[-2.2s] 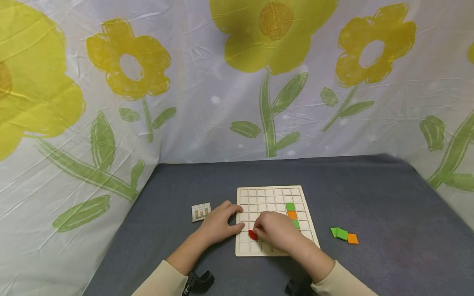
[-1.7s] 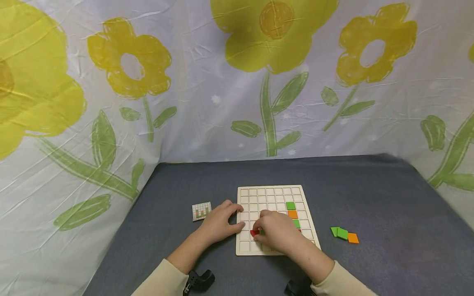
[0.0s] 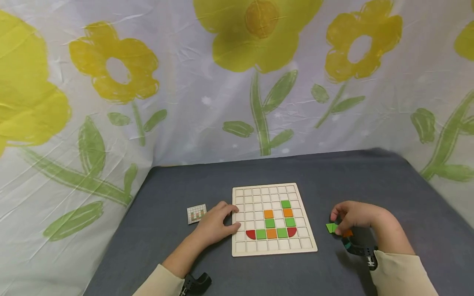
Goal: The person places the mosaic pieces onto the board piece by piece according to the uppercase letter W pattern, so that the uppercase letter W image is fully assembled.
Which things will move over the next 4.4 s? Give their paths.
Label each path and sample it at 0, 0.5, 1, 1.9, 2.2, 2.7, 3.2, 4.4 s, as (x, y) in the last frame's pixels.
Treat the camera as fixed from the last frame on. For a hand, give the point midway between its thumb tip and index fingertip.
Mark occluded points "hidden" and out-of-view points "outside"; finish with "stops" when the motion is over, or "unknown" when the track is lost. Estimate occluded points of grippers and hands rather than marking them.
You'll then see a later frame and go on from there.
green square tile: (336, 229) (333, 222) (333, 220) (307, 198) (292, 196) (269, 199) (253, 211) (249, 225)
right hand: (327, 226) (326, 225) (325, 219) (297, 201) (284, 198) (263, 202) (247, 212) (244, 223)

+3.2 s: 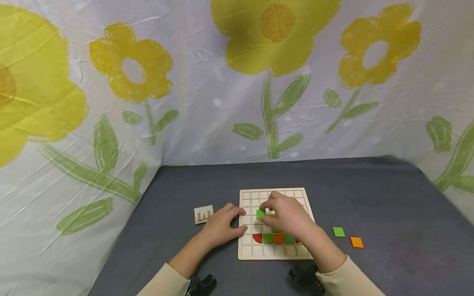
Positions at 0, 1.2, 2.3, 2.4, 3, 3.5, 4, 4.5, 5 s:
green square tile: (261, 215) (256, 228) stops
orange square tile: (357, 243) (357, 243) (357, 243) (357, 243) (354, 242) (356, 243) (339, 225) (303, 216) (275, 213)
right hand: (255, 215) (251, 226) (290, 205) (297, 208) (339, 240) (347, 242) (329, 227) (296, 217) (269, 213)

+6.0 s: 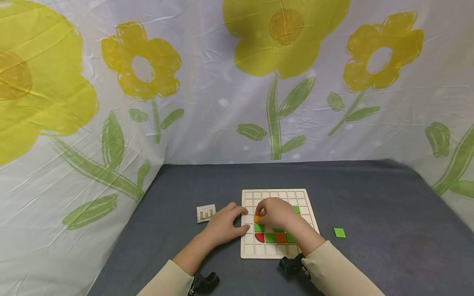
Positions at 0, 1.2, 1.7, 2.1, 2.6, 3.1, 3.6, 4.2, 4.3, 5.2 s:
green square tile: (340, 233) (340, 233) (340, 233) (339, 232) (337, 224) (320, 210) (296, 200) (268, 201) (264, 202) (258, 210)
right hand: (251, 218) (285, 211) (325, 220) (333, 231) (331, 225) (314, 212) (292, 202) (264, 202) (261, 203) (257, 210)

